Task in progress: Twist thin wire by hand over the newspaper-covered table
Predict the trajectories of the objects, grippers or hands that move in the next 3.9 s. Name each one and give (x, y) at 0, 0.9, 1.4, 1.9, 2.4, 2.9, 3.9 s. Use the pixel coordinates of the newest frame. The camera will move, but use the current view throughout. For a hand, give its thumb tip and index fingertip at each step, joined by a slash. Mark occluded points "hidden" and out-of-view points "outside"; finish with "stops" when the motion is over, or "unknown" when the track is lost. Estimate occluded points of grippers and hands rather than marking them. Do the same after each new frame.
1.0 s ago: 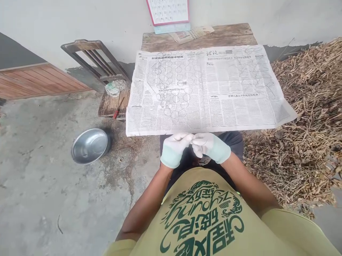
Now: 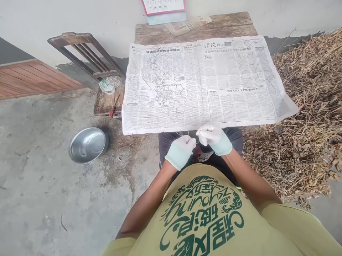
thin metal wire: (192, 136) (189, 136) (189, 137) (189, 139) (191, 143) (193, 144) (188, 136)
left hand: (194, 140)/(192, 148) (198, 148)/(196, 150) (203, 148)/(196, 155) (205, 152)/(194, 158) (205, 156)/(190, 161) (204, 159)/(195, 162) (195, 142)/(196, 150)
right hand: (199, 133)/(197, 135) (198, 135)/(197, 138) (196, 131)/(194, 135) (197, 140)/(192, 139) (197, 146)/(197, 148) (199, 142)/(197, 146) (199, 142)/(198, 146)

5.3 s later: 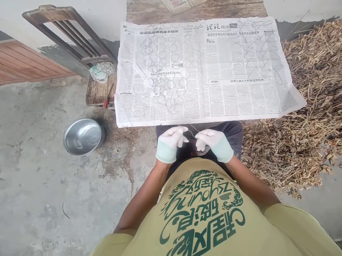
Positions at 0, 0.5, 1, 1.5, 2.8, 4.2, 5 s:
thin metal wire: (192, 132) (192, 135) (193, 133) (192, 138) (192, 140) (190, 139) (190, 145)
left hand: (183, 127)/(187, 130) (188, 135)/(190, 133) (189, 143)/(188, 146) (186, 137)/(187, 144) (186, 144)/(185, 150) (185, 140)/(184, 142) (189, 146)/(185, 149)
right hand: (198, 136)/(195, 138) (197, 134)/(194, 139) (198, 133)/(199, 140) (200, 132)/(204, 140) (200, 129)/(203, 141) (194, 134)/(196, 141) (196, 138)/(193, 143)

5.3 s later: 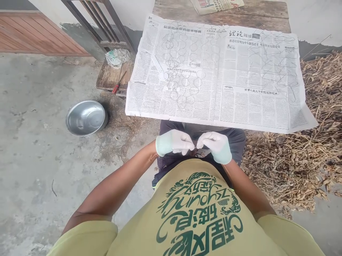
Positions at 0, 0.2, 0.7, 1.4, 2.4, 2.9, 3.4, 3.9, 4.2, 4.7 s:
thin metal wire: (195, 146) (195, 143) (195, 142) (191, 149) (191, 151) (191, 148) (191, 145) (193, 142) stops
left hand: (195, 148)/(190, 150) (191, 143)/(189, 147) (184, 138)/(182, 143) (184, 144)/(183, 146) (192, 141)/(192, 137) (189, 140)/(183, 144) (187, 123)/(183, 127) (185, 134)/(180, 144) (186, 134)/(173, 143) (182, 125)/(185, 131)
right hand: (202, 141)/(199, 144) (209, 135)/(202, 142) (206, 139)/(206, 148) (204, 150)/(203, 157) (199, 152)/(201, 159) (195, 148)/(198, 155) (203, 139)/(205, 148) (206, 135)/(209, 143) (203, 133)/(206, 143) (201, 132)/(206, 142)

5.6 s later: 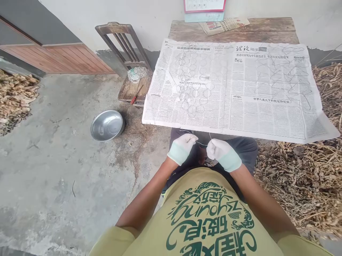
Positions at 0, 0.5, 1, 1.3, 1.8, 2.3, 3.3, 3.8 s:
thin metal wire: (202, 144) (210, 162) (216, 181) (210, 179) (208, 177) (204, 171) (208, 156) (205, 154)
left hand: (195, 138)/(197, 140) (202, 146)/(205, 146) (208, 160)/(210, 162) (205, 159)/(207, 159) (200, 154)/(201, 153) (196, 150)/(195, 149) (206, 163)/(206, 162) (206, 165)/(209, 163)
right hand: (211, 140)/(212, 151) (226, 139)/(211, 141) (203, 143)/(198, 146) (209, 143)/(207, 147) (211, 149)/(211, 148) (214, 150)/(214, 151) (212, 150)/(208, 155) (211, 148)/(209, 151)

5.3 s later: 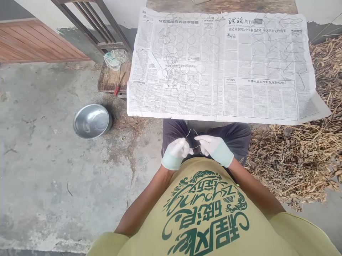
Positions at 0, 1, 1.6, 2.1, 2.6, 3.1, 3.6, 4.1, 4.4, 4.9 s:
thin metal wire: (193, 142) (197, 138) (198, 134) (215, 132) (251, 130) (264, 107) (308, 92) (311, 95) (297, 97) (295, 100)
left hand: (186, 137)/(186, 153) (191, 143)/(189, 129) (195, 143)/(196, 140) (203, 141)/(204, 142) (228, 130)/(221, 140) (248, 107)/(241, 118) (288, 93)/(279, 100) (296, 94)/(283, 102) (285, 102)/(276, 107) (287, 103)/(286, 102)
right hand: (201, 141)/(193, 140) (207, 136)/(200, 136) (207, 137)/(199, 137) (222, 134)/(212, 133) (246, 134)/(236, 134) (248, 135)/(238, 136) (230, 145)/(224, 147) (230, 147)/(224, 149) stops

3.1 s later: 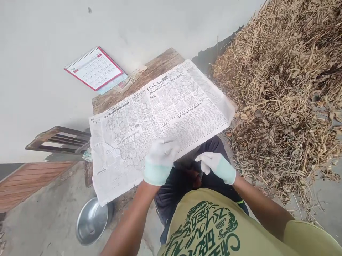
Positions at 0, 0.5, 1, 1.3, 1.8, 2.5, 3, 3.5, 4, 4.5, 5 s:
thin metal wire: (174, 146) (207, 107) (215, 104) (215, 106) (215, 108) (215, 113) stops
thin metal wire: hidden hidden hidden hidden hidden hidden hidden hidden (145, 159) (139, 177) (142, 177)
left hand: (176, 144)/(178, 154) (205, 109)/(202, 117) (211, 105)/(211, 113) (216, 109)/(213, 116) (216, 111)/(216, 109) (178, 149)/(181, 142) (137, 177)/(139, 170) (135, 186)/(137, 180) (126, 188)/(126, 180) (131, 177)/(139, 169) (127, 180)/(137, 175)
right hand: (200, 158)/(196, 162) (205, 168)/(202, 173) (207, 169)/(204, 174) (208, 170)/(204, 174) (208, 171)/(204, 174) (198, 171)/(199, 175) (170, 170)/(169, 171) unknown

